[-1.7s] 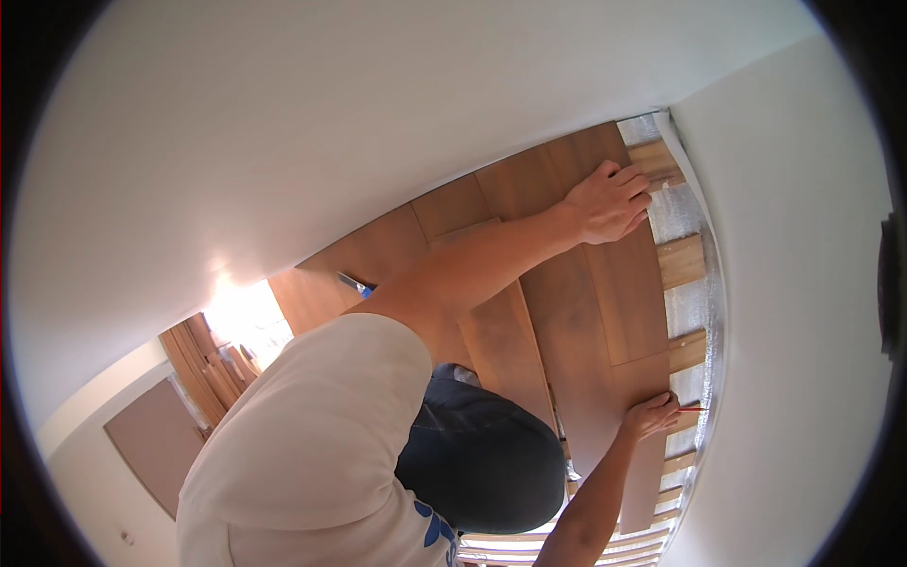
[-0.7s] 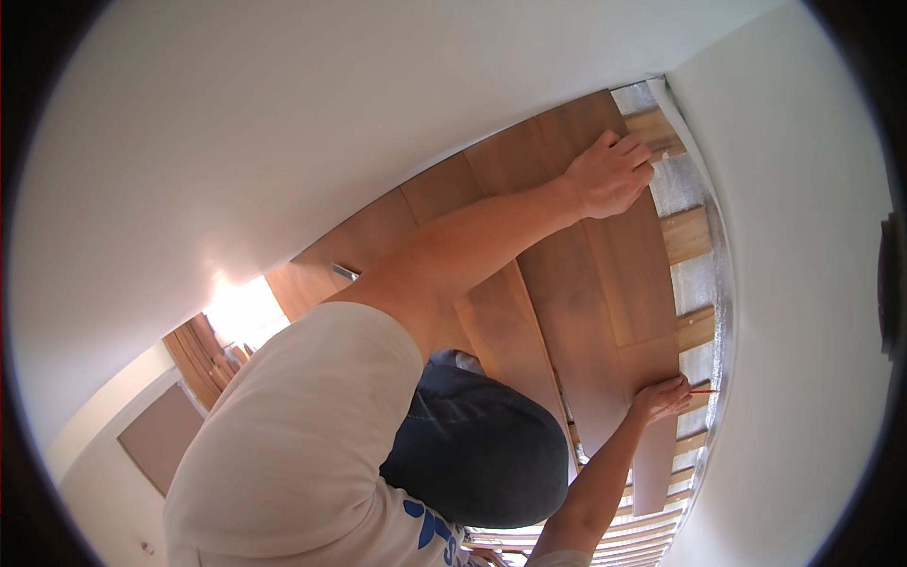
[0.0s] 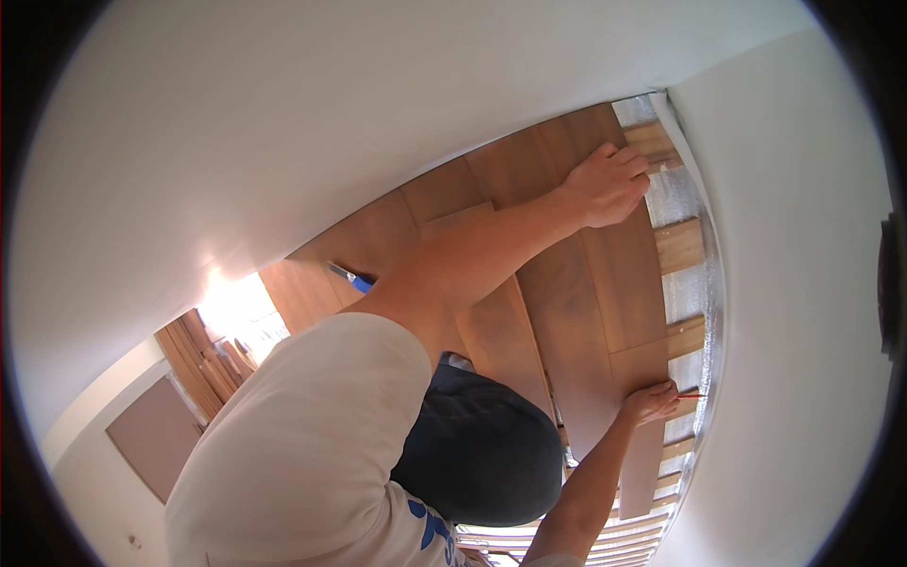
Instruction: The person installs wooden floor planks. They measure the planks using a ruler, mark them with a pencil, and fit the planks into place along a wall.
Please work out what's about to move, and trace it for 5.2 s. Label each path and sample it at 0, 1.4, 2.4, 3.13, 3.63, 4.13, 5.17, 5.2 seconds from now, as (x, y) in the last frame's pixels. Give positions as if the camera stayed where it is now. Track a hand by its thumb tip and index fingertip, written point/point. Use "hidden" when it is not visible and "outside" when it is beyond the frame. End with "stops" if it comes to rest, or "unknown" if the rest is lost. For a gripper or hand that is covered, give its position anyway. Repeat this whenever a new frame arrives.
red pencil: (690, 395) (686, 390) (668, 455) (666, 445) (666, 449) (673, 416) (617, 378) (612, 389)
left hand: (634, 196)/(635, 191) (627, 189)/(634, 174) (639, 335)/(664, 319) (638, 286)/(661, 273) (626, 212)/(644, 192) (621, 211)/(640, 192) (630, 221)/(646, 194) (629, 221)/(644, 193)
right hand: (670, 381)/(671, 381) (664, 375)/(670, 375) (653, 441)/(665, 442) (652, 434)/(664, 433) (654, 438)/(665, 436) (656, 417)/(675, 406) (593, 388)/(614, 369) (584, 396)/(605, 378)

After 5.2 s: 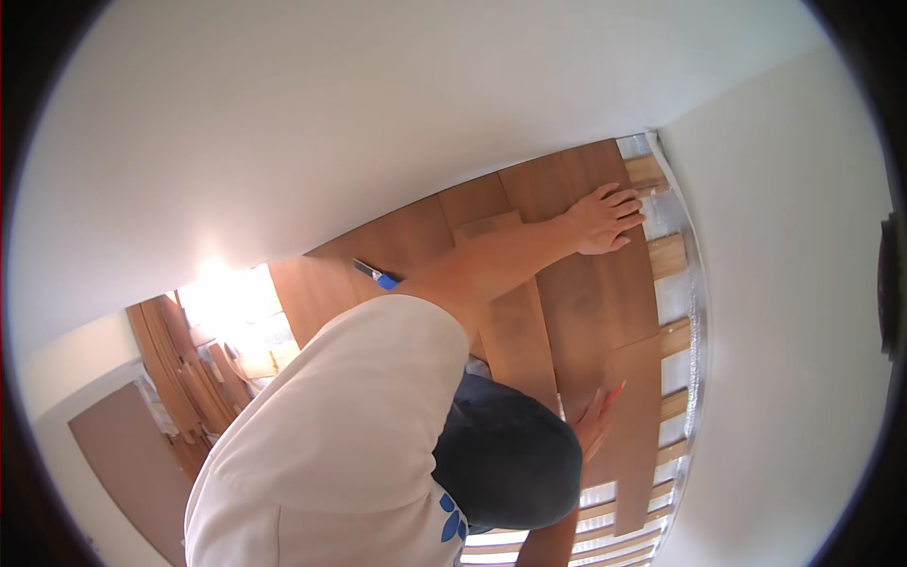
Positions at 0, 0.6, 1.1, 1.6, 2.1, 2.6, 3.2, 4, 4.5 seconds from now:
red pencil: (612, 395) (675, 353) (667, 349) hidden hidden hidden (572, 392) (630, 401) (639, 400)
long brown floor plank: (516, 340) (516, 340) (516, 340) (516, 340) (516, 340) (516, 340) (532, 353) (617, 360) (623, 361)
left hand: (629, 240)/(641, 217) (636, 211)/(636, 194) (634, 213)/(639, 192) (503, 219)/(514, 199) (454, 253)/(471, 217) (482, 276)/(503, 225) (458, 257)/(471, 214) (460, 260)/(474, 216) (559, 245)/(568, 199)
right hand: (586, 404)/(605, 386) (640, 349)/(667, 340) (632, 349)/(665, 341) unknown

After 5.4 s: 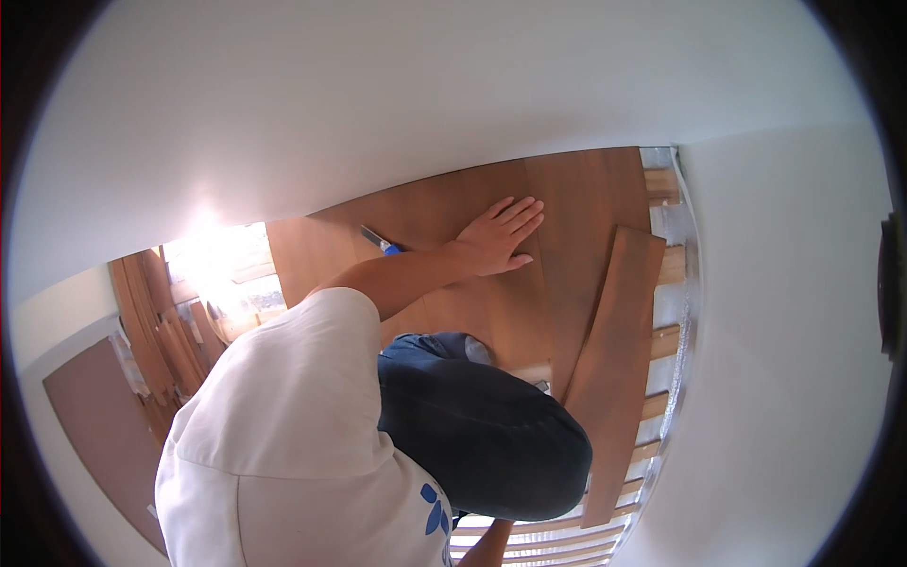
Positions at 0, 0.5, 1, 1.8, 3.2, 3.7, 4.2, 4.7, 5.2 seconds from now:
long brown floor plank: (615, 366) (615, 366) (615, 366) (615, 366) (615, 366) (615, 366) (615, 366) (615, 366) (599, 347)
steel L-shaped square ruler: (524, 400) (524, 400) (524, 400) (524, 400) (515, 410) (531, 377) (511, 414) (524, 397) (490, 298)
blue utility knife: (387, 247) (387, 247) (387, 247) hidden (392, 233) (406, 243) hidden hidden hidden
left hand: (530, 258)/(539, 215) (519, 256)/(529, 216) (516, 246)/(531, 210) (515, 236)/(533, 206) (380, 246)/(403, 235) (405, 258)/(417, 236) (500, 325)/(499, 327) (495, 393)/(489, 397) (474, 318)/(483, 314)
right hand: (536, 456)/(562, 457) (504, 474)/(515, 468) (507, 478)/(513, 471) (505, 476)/(518, 475) (507, 419)/(519, 419) (511, 384)/(523, 392) (467, 392)/(486, 384) (487, 396)/(495, 384) (582, 383)/(617, 383)

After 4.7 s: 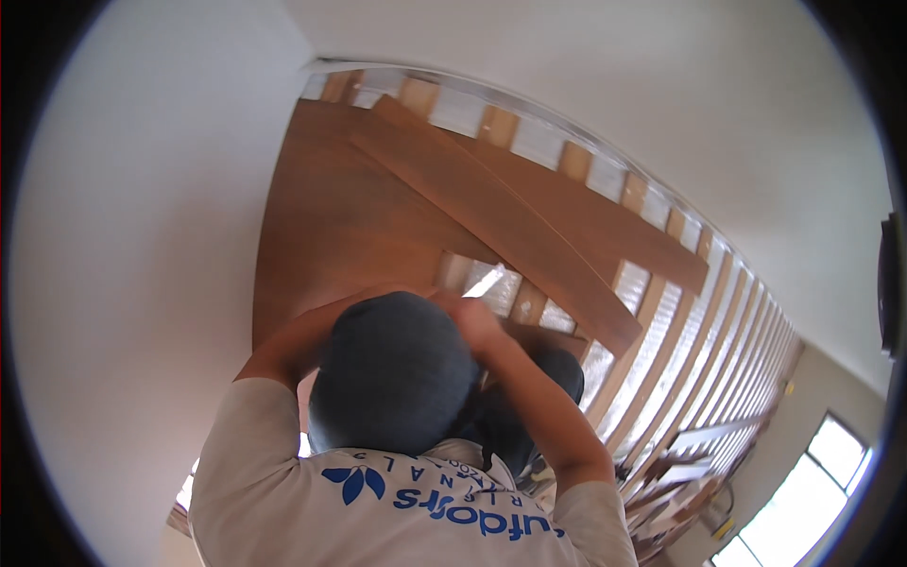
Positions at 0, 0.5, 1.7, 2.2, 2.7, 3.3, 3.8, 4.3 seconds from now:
red pencil: hidden hidden (750, 411) (618, 297) hidden hidden hidden hidden
long brown floor plank: (503, 223) (477, 194) (720, 325) (564, 220) (547, 220) (482, 207) stops
steel L-shaped square ruler: (478, 288) (375, 272) (345, 277) (325, 259) (306, 193) (312, 152) (321, 109) (307, 118)
white foam underlay strip: (404, 68) (404, 68) (404, 68) (404, 68) (404, 68) (404, 68) (402, 88) (398, 97)
left hand: (451, 313)/(461, 318) (376, 297)/(384, 286) (346, 294)/(339, 288) (332, 271)/(322, 260) (305, 202)/(308, 196) (317, 154)/(306, 129) (325, 121)/(318, 102) (314, 149)/(311, 120)
right hand: (436, 324)/(429, 311) (497, 224)/(522, 188) (809, 413)/(793, 387) (652, 282)/(640, 270) (617, 274)/(604, 276) (420, 95)/(416, 76) (415, 126)/(415, 104) (419, 130)/(415, 106)

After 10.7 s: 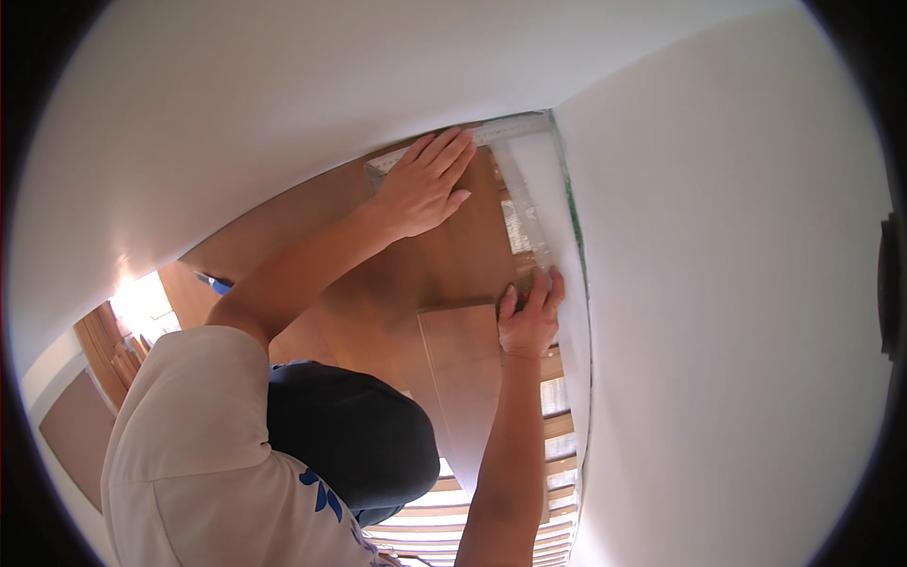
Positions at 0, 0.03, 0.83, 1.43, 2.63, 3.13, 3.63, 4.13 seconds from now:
red pencil: hidden hidden hidden hidden (485, 361) (506, 351) stops
steel L-shaped square ruler: (468, 137) (469, 137) (467, 136) (464, 130) (412, 321) (422, 329) stops
white foam underlay strip: (544, 198) (544, 200) (547, 196) (548, 204) (584, 299) stops
left hand: (462, 193)/(470, 145) (461, 193)/(469, 145) (463, 191)/(470, 145) (469, 180)/(476, 137) (406, 324)/(415, 316) (424, 327)/(422, 316) stops
right hand: (514, 287)/(537, 269) (513, 287)/(536, 269) (512, 284)/(536, 269) (519, 281)/(539, 265) (470, 343)/(477, 343) (480, 329)/(489, 340) stops

